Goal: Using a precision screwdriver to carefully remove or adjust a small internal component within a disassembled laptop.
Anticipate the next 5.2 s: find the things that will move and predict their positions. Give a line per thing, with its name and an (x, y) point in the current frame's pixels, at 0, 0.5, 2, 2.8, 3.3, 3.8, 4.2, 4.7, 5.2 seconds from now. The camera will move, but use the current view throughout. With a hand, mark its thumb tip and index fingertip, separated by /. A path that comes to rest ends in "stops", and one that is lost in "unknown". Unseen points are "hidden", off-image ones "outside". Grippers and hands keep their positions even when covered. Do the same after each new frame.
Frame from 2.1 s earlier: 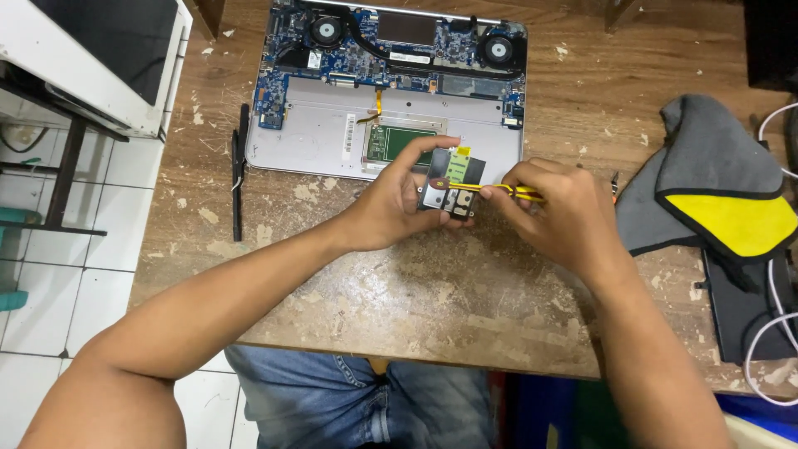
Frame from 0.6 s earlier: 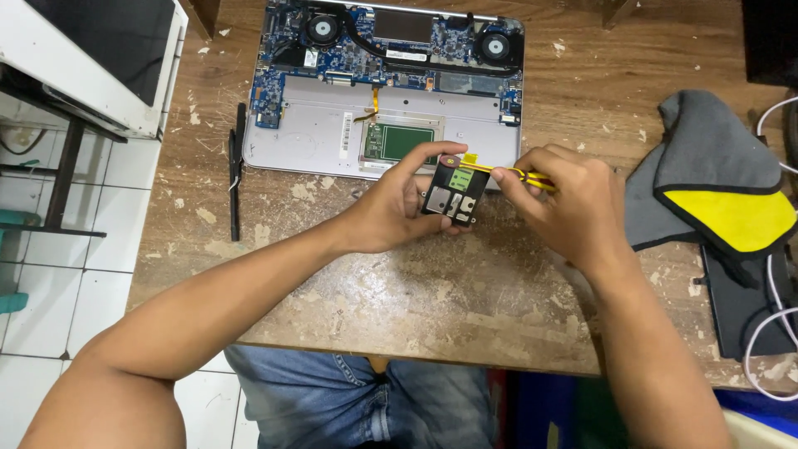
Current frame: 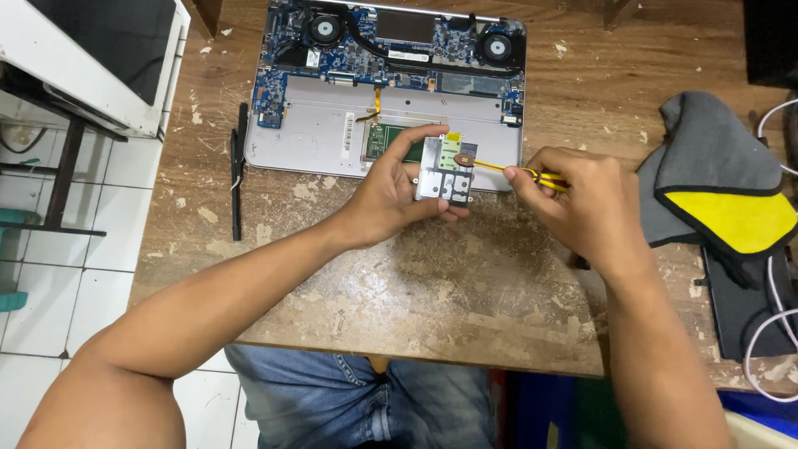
small yellow-handled brush tool: (516, 172) (522, 164) (539, 156) (513, 173) (510, 179) (508, 180) (510, 178) (503, 186) (500, 190)
right hand: (516, 177)/(538, 190) (524, 165)/(542, 180) (540, 153)/(554, 168) (508, 174)/(523, 182) (506, 177)/(525, 185) (505, 179)/(523, 185) (509, 176)/(527, 182) (501, 184)/(528, 189) (498, 190)/(510, 187)

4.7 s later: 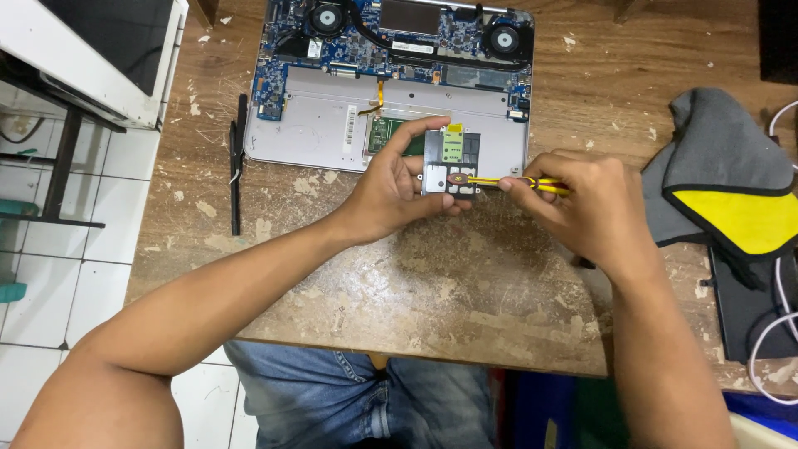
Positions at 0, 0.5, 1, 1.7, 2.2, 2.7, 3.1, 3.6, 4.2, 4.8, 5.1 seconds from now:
black metal bracket with green label: (450, 165) (451, 165) (462, 185) (466, 191) (466, 192) (464, 189) (467, 192) (466, 188) (462, 183) (461, 181) (468, 190)
small yellow-handled brush tool: (509, 183) (506, 187) (507, 175) (504, 180) (518, 167) (529, 160) (503, 181) (505, 179) (508, 175) (519, 163) (502, 176)
left hand: (454, 203)/(447, 123) (455, 205)/(448, 124) (456, 224)/(468, 145) (461, 230)/(473, 152) (459, 236)/(473, 152) (461, 228)/(470, 150) (462, 232)/(473, 153) (463, 229)/(471, 152) (461, 223)/(462, 147) (464, 220)/(447, 154) (465, 229)/(456, 165)
right hand: (507, 181)/(535, 187) (504, 187)/(516, 184) (498, 175)/(524, 174) (496, 179)/(520, 177) (514, 163)/(539, 167) (525, 157)/(549, 163) (493, 182)/(521, 182) (498, 184)/(520, 178) (504, 178)/(526, 176) (515, 161)/(538, 168) (496, 180)/(517, 177)

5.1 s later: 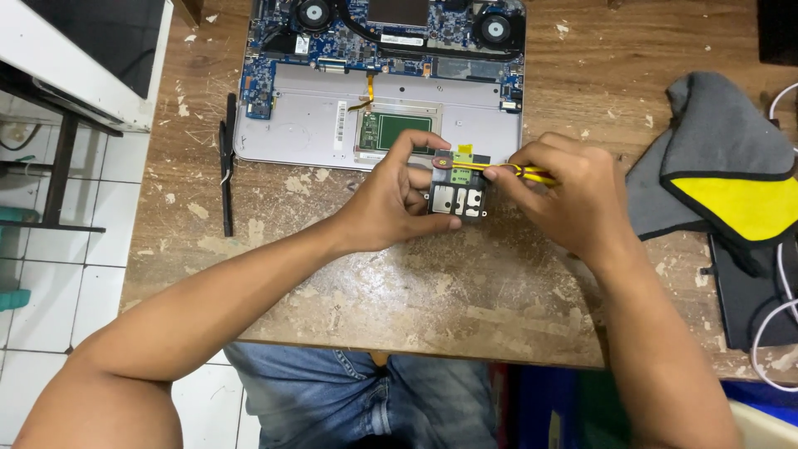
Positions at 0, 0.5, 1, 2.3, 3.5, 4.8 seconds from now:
black metal bracket with green label: (460, 183) (453, 172) (444, 159) (450, 166) (448, 157) (449, 159)
small yellow-handled brush tool: (495, 168) (521, 149) (519, 156) (522, 153) (518, 156) (524, 145)
left hand: (458, 223)/(447, 159) (453, 211)/(438, 145) (449, 197)/(429, 124) (451, 207)/(445, 128) (448, 194)/(432, 116) (451, 197)/(434, 128)
right hand: (489, 172)/(510, 169) (517, 147)/(538, 151) (516, 156)/(536, 167) (519, 150)/(536, 163) (513, 155)/(533, 161) (521, 142)/(540, 151)

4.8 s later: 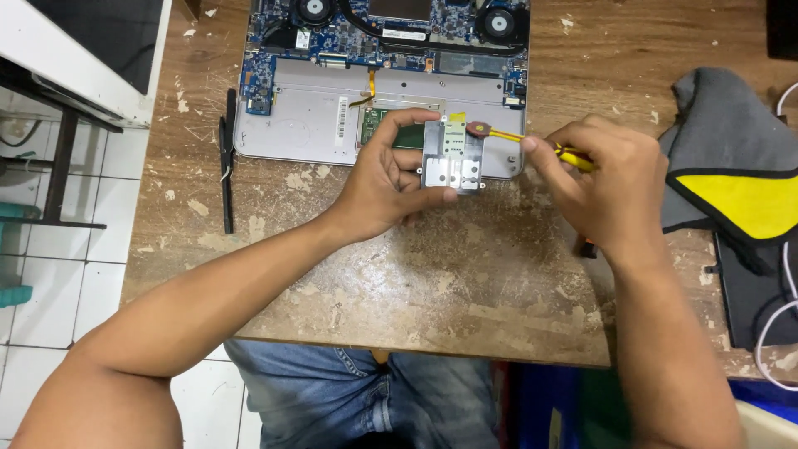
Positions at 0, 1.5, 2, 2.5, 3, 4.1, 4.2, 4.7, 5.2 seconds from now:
black metal bracket with green label: (453, 156) (454, 161) (450, 162) (445, 158) (436, 150) (445, 164) (450, 171) (441, 158) (446, 174)
small yellow-handled brush tool: (529, 142) (516, 157) (506, 164) (493, 173) (496, 169) (508, 162) (502, 162) (515, 158) (507, 167)
left hand: (454, 195)/(437, 125) (453, 196)/(438, 119) (452, 193)/(438, 123) (446, 169)/(428, 127) (441, 157)/(416, 128) (447, 185)/(451, 154) (448, 190)/(457, 153) (439, 171)/(439, 153) (439, 191)/(454, 149)
right hand: (526, 139)/(545, 148) (512, 154)/(530, 167) (501, 161)/(516, 173) (478, 176)/(491, 177) (491, 175)/(493, 172) (505, 161)/(515, 161) (500, 165)/(515, 161) (516, 164)/(514, 155) (502, 174)/(502, 168)

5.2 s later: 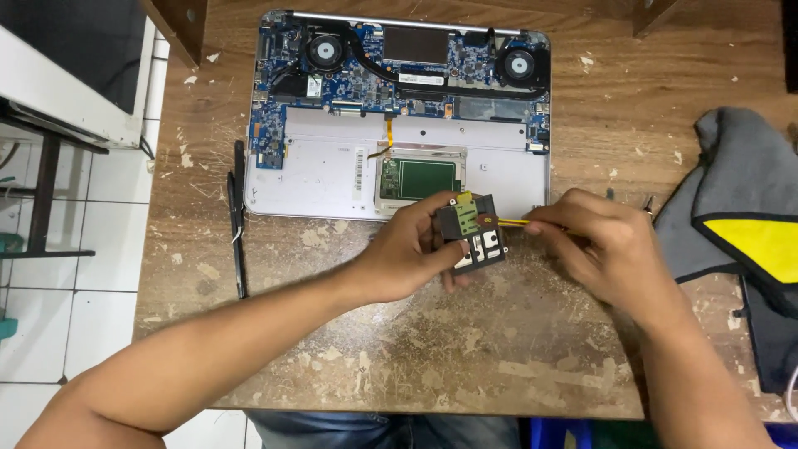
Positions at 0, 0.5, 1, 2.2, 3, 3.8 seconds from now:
black metal bracket with green label: (473, 232) (468, 233) (472, 239) (464, 226) (457, 227) (478, 248)
left hand: (468, 253)/(478, 203) (470, 252)/(477, 210) (476, 254)/(483, 220) (466, 232)/(473, 222) (459, 229)/(458, 231) (478, 248)/(487, 226)
right hand: (532, 232)/(530, 225) (528, 237)/(529, 225) (528, 229)/(532, 222) (533, 228)/(537, 226) (548, 225)/(542, 228) (523, 230)/(519, 220)

